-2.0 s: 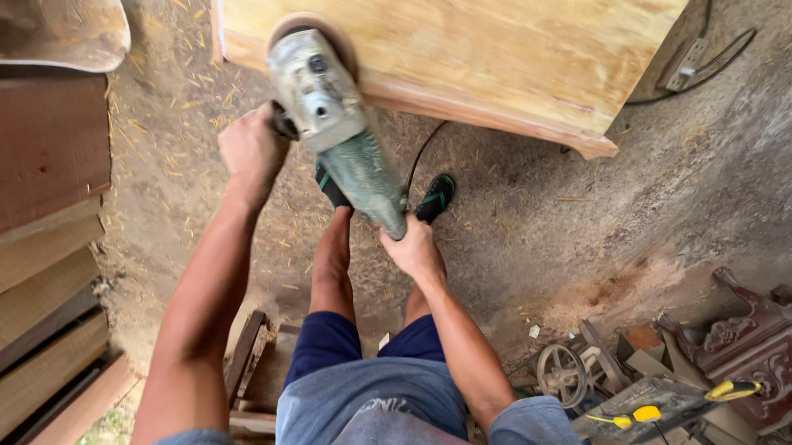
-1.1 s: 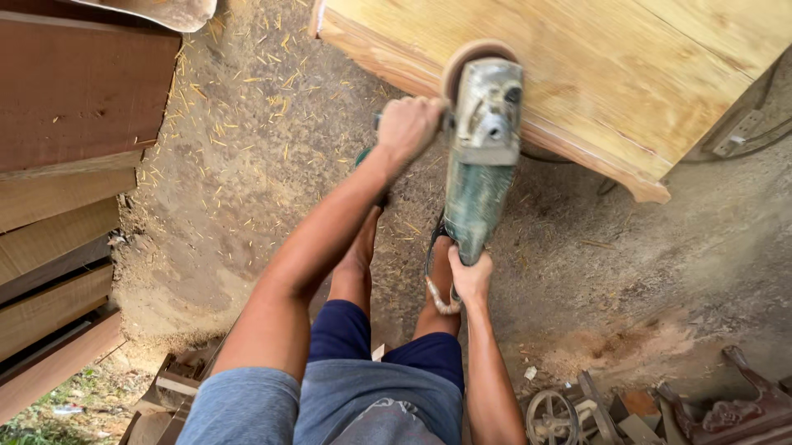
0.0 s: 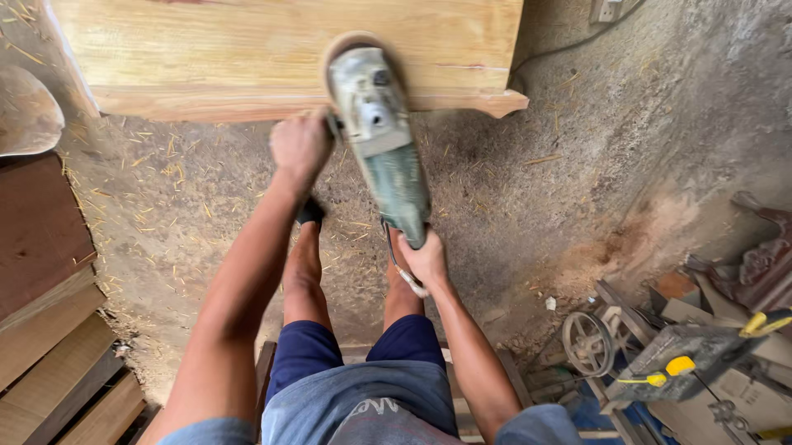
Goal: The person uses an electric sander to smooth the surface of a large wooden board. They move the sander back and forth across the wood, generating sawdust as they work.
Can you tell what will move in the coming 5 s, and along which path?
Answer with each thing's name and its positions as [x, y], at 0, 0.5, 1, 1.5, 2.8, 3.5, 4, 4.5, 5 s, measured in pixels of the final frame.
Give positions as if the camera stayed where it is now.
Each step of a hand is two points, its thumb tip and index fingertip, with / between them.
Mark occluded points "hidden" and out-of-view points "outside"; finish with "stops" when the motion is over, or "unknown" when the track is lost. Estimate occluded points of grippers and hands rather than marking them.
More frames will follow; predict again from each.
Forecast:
green and silver electric sander: [381, 138] [454, 142] [367, 130] [396, 117] [286, 19] outside outside outside outside
left hand: [325, 116]/[323, 123] [405, 111]/[401, 118] [316, 111]/[311, 115] [334, 86]/[331, 94] [214, 2]/[214, 10] outside outside outside outside
right hand: [400, 235]/[410, 227] [437, 233]/[443, 231] [394, 228]/[401, 222] [397, 214]/[406, 212] [336, 126]/[350, 117] [399, 56]/[407, 72] outside outside outside/[372, 4]

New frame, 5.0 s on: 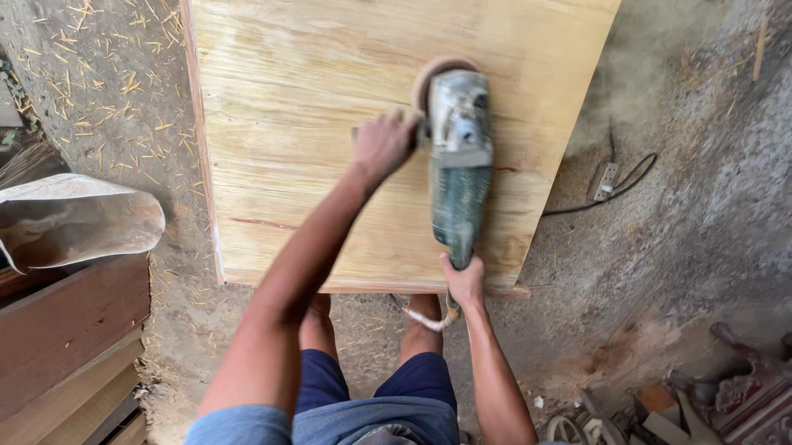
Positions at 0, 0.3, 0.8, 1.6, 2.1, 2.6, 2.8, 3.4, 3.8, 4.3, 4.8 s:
green and silver electric sander: [460, 161] [304, 149] [459, 199] [349, 173] [544, 206] [436, 169] [500, 194] [466, 179] [533, 207] [530, 204] [421, 185]
left hand: [412, 132]/[412, 125] [258, 142]/[252, 138] [407, 177]/[402, 178] [308, 162]/[300, 172] [504, 171]/[496, 170] [397, 150]/[386, 157] [458, 168]/[455, 164] [432, 157]/[417, 160] [494, 169]/[483, 170] [493, 169]/[488, 173] [367, 167]/[360, 169]
right hand: [441, 255]/[449, 258] [367, 249]/[380, 238] [464, 288]/[471, 282] [415, 266]/[423, 257] [516, 291]/[517, 293] [466, 267]/[474, 259] [500, 282]/[505, 276] [478, 274]/[483, 273] [504, 289]/[507, 287] [499, 288]/[496, 292] [441, 274]/[448, 267]

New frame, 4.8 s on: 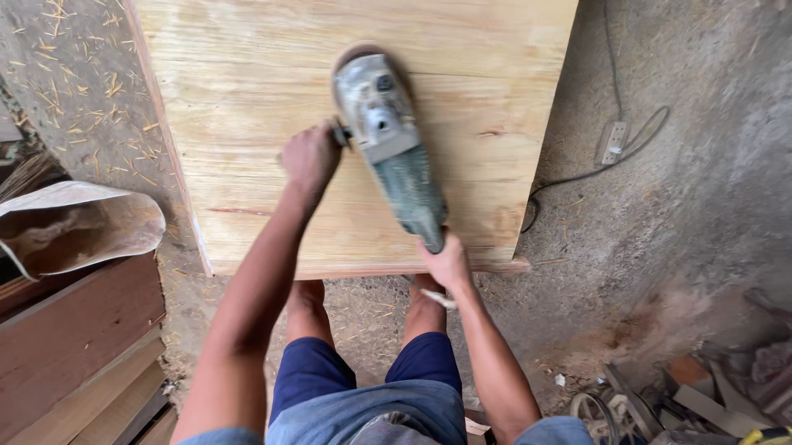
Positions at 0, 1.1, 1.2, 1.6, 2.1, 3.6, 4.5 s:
green and silver electric sander: [392, 148] [502, 137] [453, 127] [247, 149] [457, 164] [404, 155] [338, 160]
left hand: [335, 134]/[328, 136] [441, 101]/[440, 105] [391, 105]/[390, 105] [200, 147]/[191, 148] [402, 144]/[397, 145] [344, 132]/[343, 129] [285, 153]/[280, 157]
right hand: [420, 241]/[429, 235] [476, 234]/[481, 240] [452, 229]/[460, 228] [327, 235]/[340, 227] [462, 259]/[470, 253] [420, 242]/[431, 236] [396, 254]/[407, 242]

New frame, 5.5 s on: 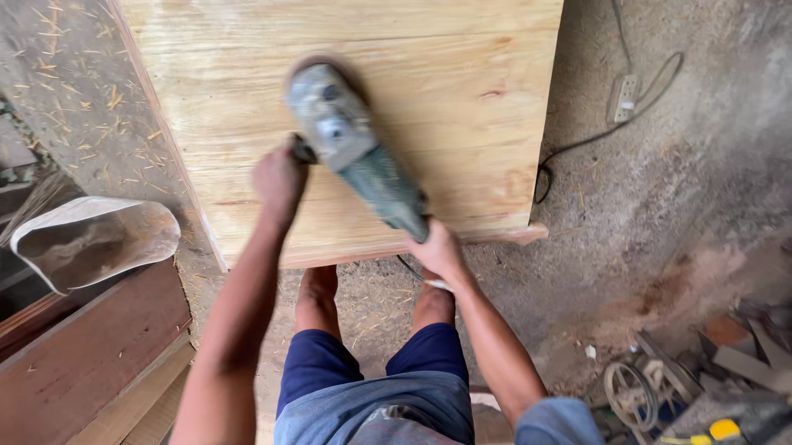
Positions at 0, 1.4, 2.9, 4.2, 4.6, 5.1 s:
green and silver electric sander: [354, 148] [365, 154] [428, 155] [505, 158] [468, 152] [440, 161]
left hand: [297, 152]/[296, 144] [316, 156]/[315, 149] [375, 146]/[372, 148] [465, 132]/[451, 136] [436, 133]/[431, 140] [400, 149]/[394, 150]
right hand: [406, 233]/[416, 223] [425, 239]/[435, 228] [466, 249]/[474, 238] [505, 245]/[509, 241] [484, 240]/[489, 239] [477, 247]/[483, 239]

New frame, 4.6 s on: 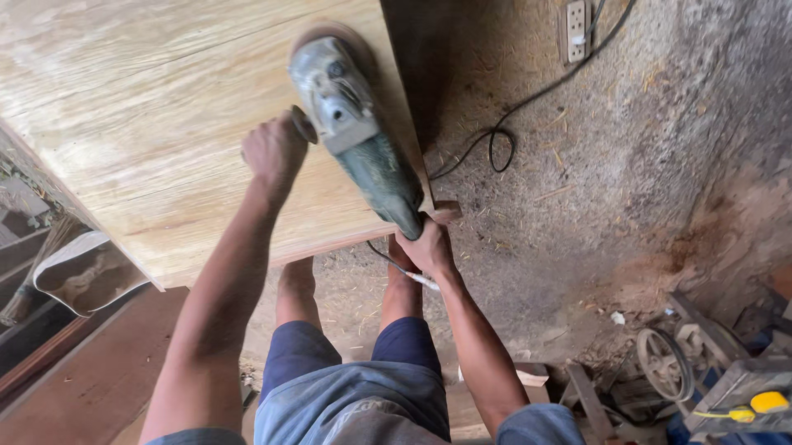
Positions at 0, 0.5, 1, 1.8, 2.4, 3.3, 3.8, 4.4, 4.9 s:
green and silver electric sander: [354, 133] [328, 150] [428, 131] [427, 135] [254, 150] [303, 140] [159, 130] [340, 42] [127, 24]
left hand: [307, 122]/[306, 130] [281, 146]/[277, 148] [370, 111]/[365, 111] [369, 112]/[363, 115] [207, 161]/[204, 164] [238, 141]/[243, 141] [121, 141]/[121, 146] [260, 11]/[267, 18] [84, 40]/[94, 48]
right hand: [398, 227]/[410, 223] [389, 236]/[400, 225] [437, 234]/[446, 230] [435, 233]/[444, 226] [320, 230]/[335, 215] [345, 234]/[364, 228] [257, 218]/[276, 202] [366, 168]/[379, 179] [215, 133]/[239, 130]

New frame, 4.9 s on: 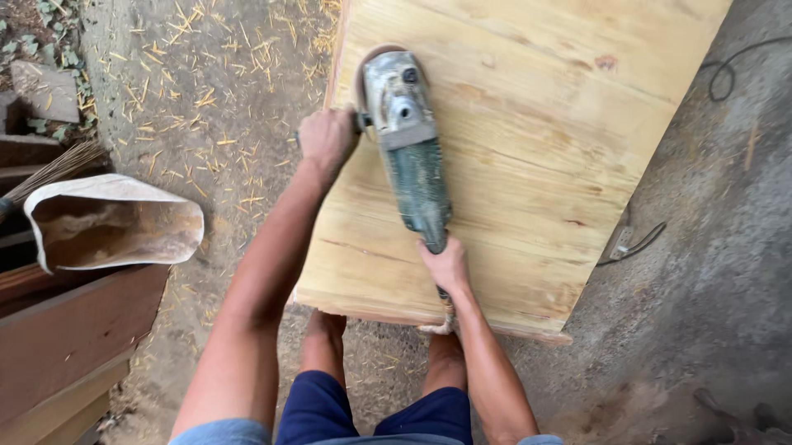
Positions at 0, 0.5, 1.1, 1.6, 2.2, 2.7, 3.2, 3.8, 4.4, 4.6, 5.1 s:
green and silver electric sander: [407, 141] [458, 146] [556, 188] [379, 120] [531, 168] [592, 210] [418, 138] [525, 174] [588, 199] [545, 154] [403, 54]
left hand: [354, 119]/[349, 124] [403, 113]/[396, 121] [519, 142]/[514, 146] [326, 101]/[323, 98] [483, 131]/[477, 134] [561, 161]/[553, 166] [358, 116]/[352, 119] [479, 140]/[475, 140] [560, 148]/[549, 152] [500, 115]/[499, 104] [336, 33]/[329, 38]
right hand: [419, 241]/[427, 244] [462, 247]/[470, 248] [507, 275]/[503, 286] [407, 222]/[413, 224] [510, 262]/[514, 261] [533, 287]/[531, 293] [430, 237]/[433, 237] [511, 268]/[513, 267] [536, 276]/[533, 290] [507, 247]/[509, 258] [422, 170]/[433, 175]

